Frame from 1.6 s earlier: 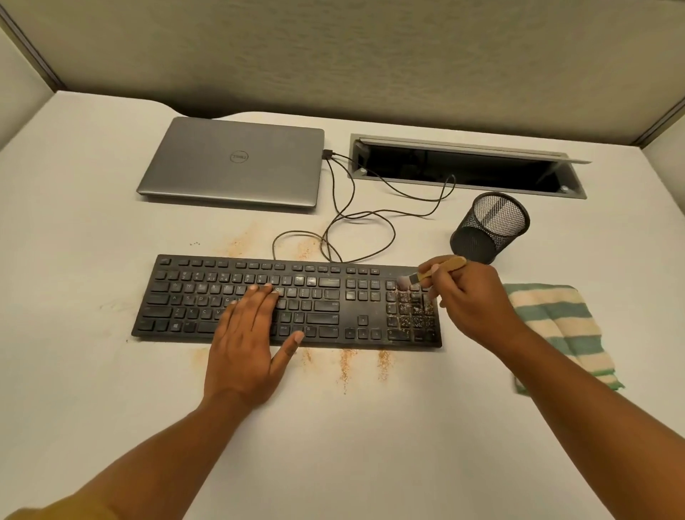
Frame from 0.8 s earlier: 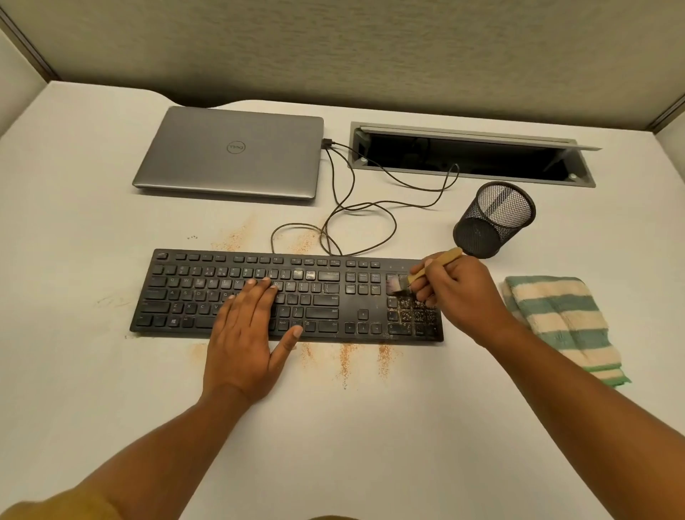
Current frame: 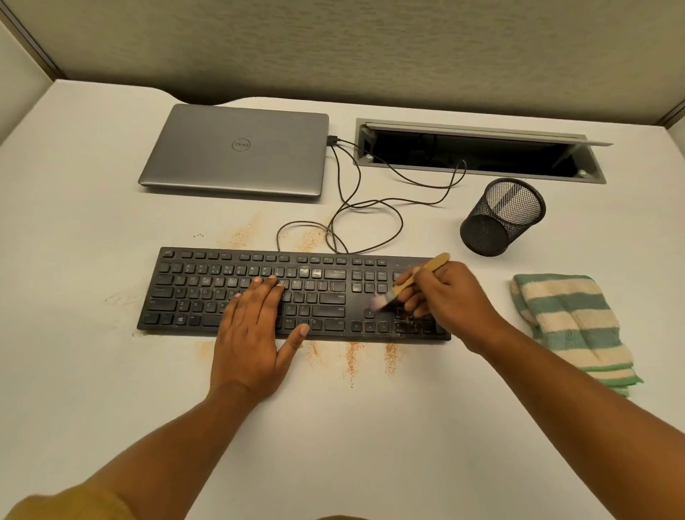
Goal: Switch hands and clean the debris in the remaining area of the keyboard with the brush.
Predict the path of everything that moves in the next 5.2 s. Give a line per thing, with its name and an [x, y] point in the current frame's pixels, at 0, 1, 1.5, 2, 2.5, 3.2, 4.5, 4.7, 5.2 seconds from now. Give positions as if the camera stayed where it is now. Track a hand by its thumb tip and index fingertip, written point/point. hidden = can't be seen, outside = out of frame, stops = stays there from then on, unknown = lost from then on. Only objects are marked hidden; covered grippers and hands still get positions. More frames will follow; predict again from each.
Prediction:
small wooden-handled brush: [409, 282] [421, 305] [430, 318] [415, 301] [409, 297] [389, 303] [391, 296] [406, 306] [427, 309]
right hand: [420, 266]/[399, 284] [433, 291]/[410, 308] [443, 302]/[418, 319] [429, 287]/[405, 304] [417, 280]/[398, 303] [395, 291]/[381, 320] [393, 281]/[379, 309] [411, 289]/[395, 315] [430, 299]/[410, 317]

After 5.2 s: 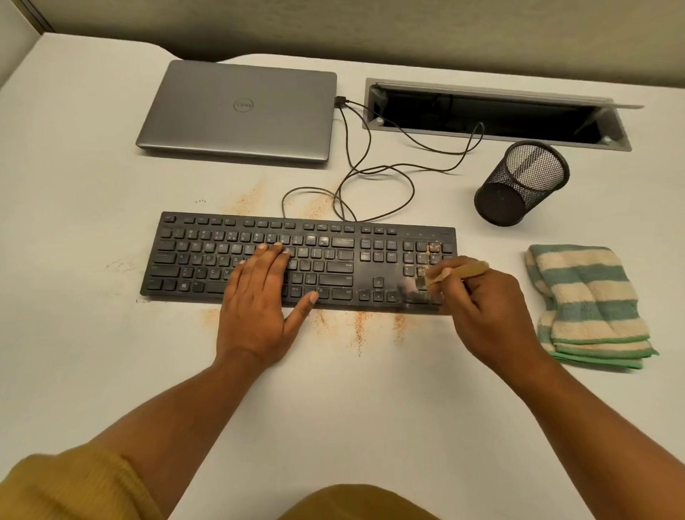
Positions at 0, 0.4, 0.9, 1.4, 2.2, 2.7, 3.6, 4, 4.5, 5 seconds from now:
small wooden-handled brush: [442, 277] [463, 249] [482, 245] [485, 275] [499, 280] [484, 251] [484, 236] [476, 229] [472, 221] [463, 227]
right hand: [446, 266]/[424, 285] [469, 236]/[448, 253] [490, 233]/[467, 247] [484, 270]/[468, 282] [498, 275]/[481, 284] [486, 248]/[467, 260] [492, 230]/[471, 246] [485, 220]/[462, 237] [480, 214]/[459, 234] [472, 218]/[452, 240]

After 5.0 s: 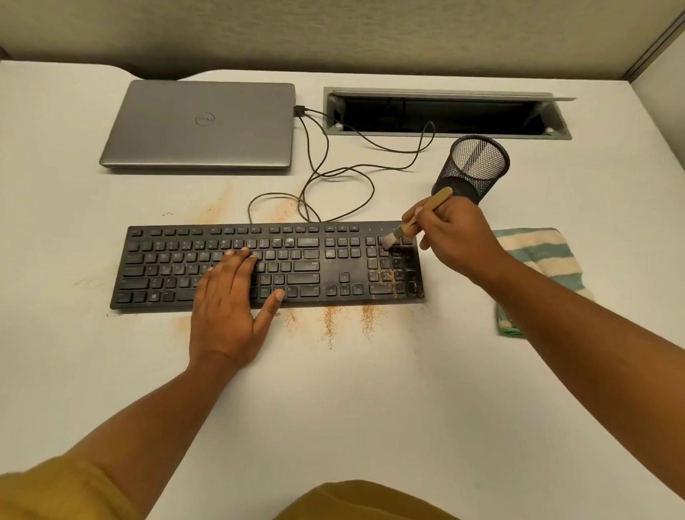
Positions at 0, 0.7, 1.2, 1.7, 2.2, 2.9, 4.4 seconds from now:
small wooden-handled brush: [415, 218] [392, 237] [409, 248] [422, 255] [423, 267] [395, 266] [422, 249]
right hand: [422, 209]/[406, 230] [398, 223]/[384, 245] [410, 238]/[399, 260] [428, 243]/[412, 261] [429, 251]/[413, 273] [399, 260]/[385, 278] [429, 233]/[413, 255]

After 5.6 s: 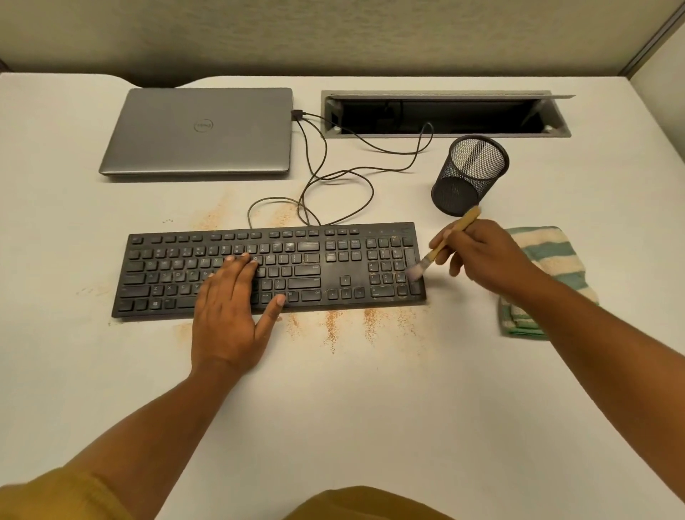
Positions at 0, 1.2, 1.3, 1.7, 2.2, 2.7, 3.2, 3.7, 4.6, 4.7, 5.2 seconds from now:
small wooden-handled brush: [443, 244] [397, 245] [394, 261] [343, 292] [348, 280] [347, 234] [354, 236] [343, 233] [380, 232] [381, 209] [392, 239]
left hand: [277, 293]/[252, 264] [278, 299]/[257, 264] [278, 303]/[260, 267] [337, 325]/[338, 279] [340, 279]/[348, 267] [347, 229]/[349, 227] [358, 230]/[359, 233] [343, 225]/[347, 224] [379, 225]/[381, 223] [380, 204]/[382, 202] [390, 230]/[392, 228]
right hand: [451, 231]/[433, 250] [411, 238]/[396, 255] [392, 258]/[375, 263] [340, 292]/[322, 270] [353, 300]/[326, 256] [443, 255]/[448, 235] [443, 253]/[449, 232] stops

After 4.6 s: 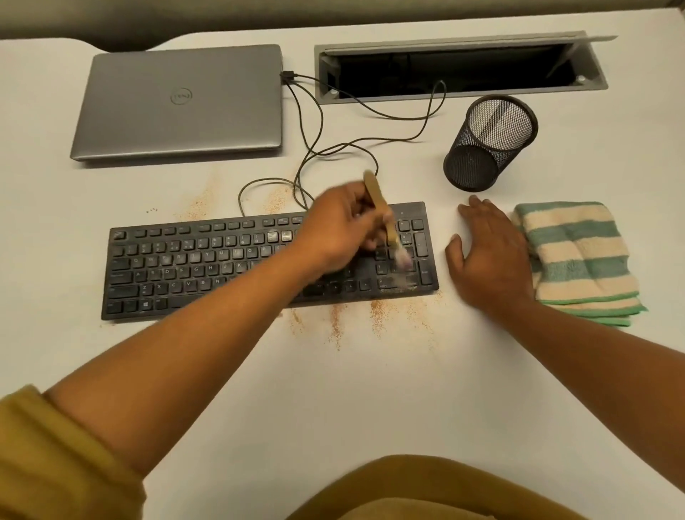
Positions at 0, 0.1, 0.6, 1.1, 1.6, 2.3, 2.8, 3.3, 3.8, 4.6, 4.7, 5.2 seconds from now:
small wooden-handled brush: [386, 219] [387, 192] [399, 226] [407, 249] [402, 249] [416, 199] [387, 157] [367, 215] [370, 215] [369, 209] [382, 232] [371, 250]
left hand: [385, 211]/[387, 209] [385, 187]/[388, 184] [397, 217]/[399, 214] [410, 241]/[408, 236] [407, 236]/[405, 236] [419, 191]/[419, 189] [392, 150]/[394, 150] [367, 206]/[370, 205] [370, 206]/[373, 206] [374, 202]/[371, 202] [383, 224]/[382, 224] [372, 239]/[375, 238]

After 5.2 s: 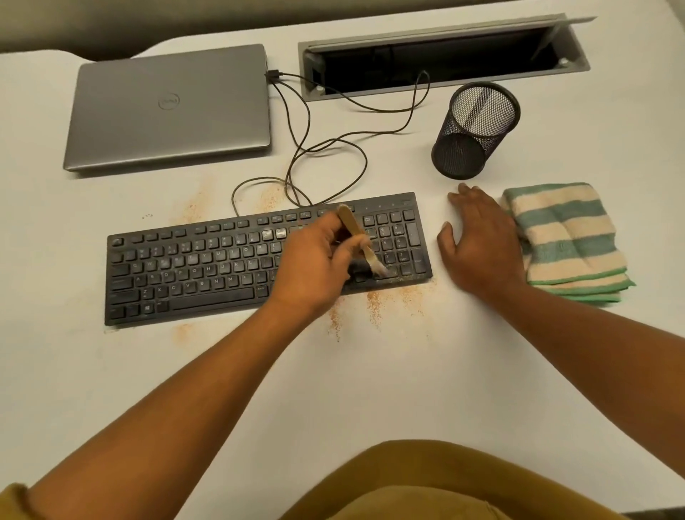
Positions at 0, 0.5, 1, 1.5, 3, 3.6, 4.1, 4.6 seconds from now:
small wooden-handled brush: [363, 241] [347, 243] [382, 267] [410, 273] [388, 228] [380, 290] [412, 282] [410, 264]
left hand: [363, 230]/[366, 229] [354, 241]/[358, 242] [384, 263]/[389, 263] [416, 269]/[414, 269] [392, 221]/[395, 224] [388, 290]/[383, 294] [416, 281]/[413, 284] [411, 258]/[405, 263]

